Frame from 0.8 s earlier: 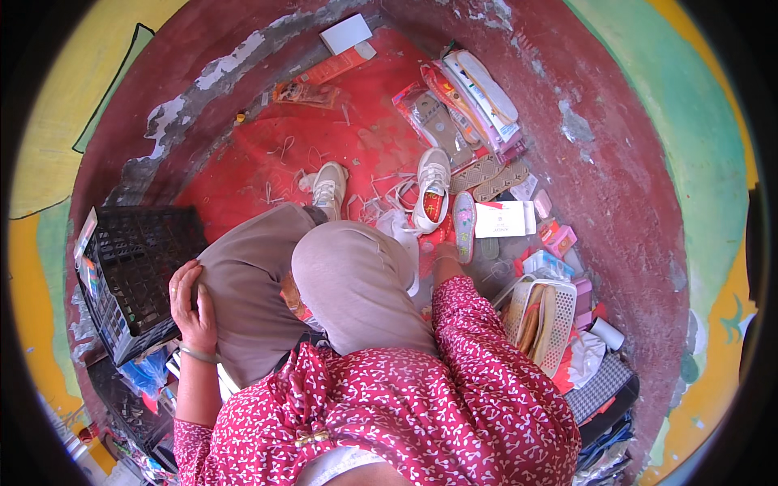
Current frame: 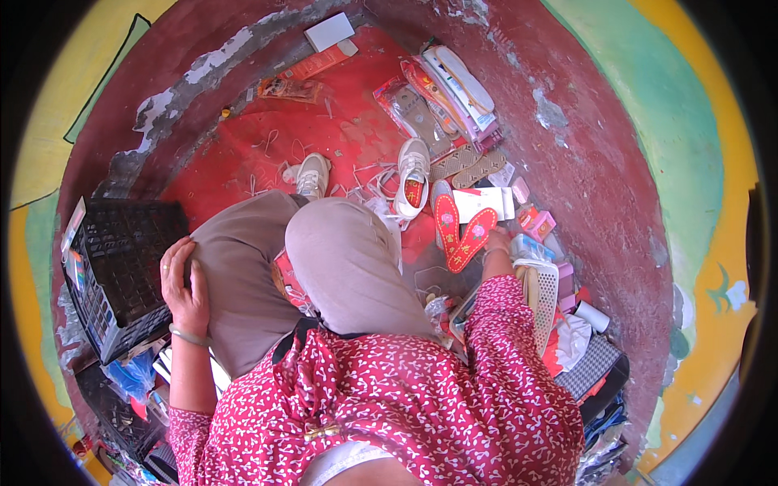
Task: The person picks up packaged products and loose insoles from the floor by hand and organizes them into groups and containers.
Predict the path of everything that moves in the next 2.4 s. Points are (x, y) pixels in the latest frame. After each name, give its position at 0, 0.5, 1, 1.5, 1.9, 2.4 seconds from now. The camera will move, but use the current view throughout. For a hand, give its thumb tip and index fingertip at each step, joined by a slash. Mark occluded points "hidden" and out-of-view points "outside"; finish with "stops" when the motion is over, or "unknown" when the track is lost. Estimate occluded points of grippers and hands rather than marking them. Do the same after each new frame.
red embroidered insole: (472, 239) (453, 222) (401, 216) (415, 204) (416, 194) (421, 197)
right hand: (489, 228)/(487, 228) (480, 210)/(479, 207) (413, 234)/(409, 230) (422, 220)/(420, 216) (424, 204)/(423, 205) (433, 194)/(437, 193)

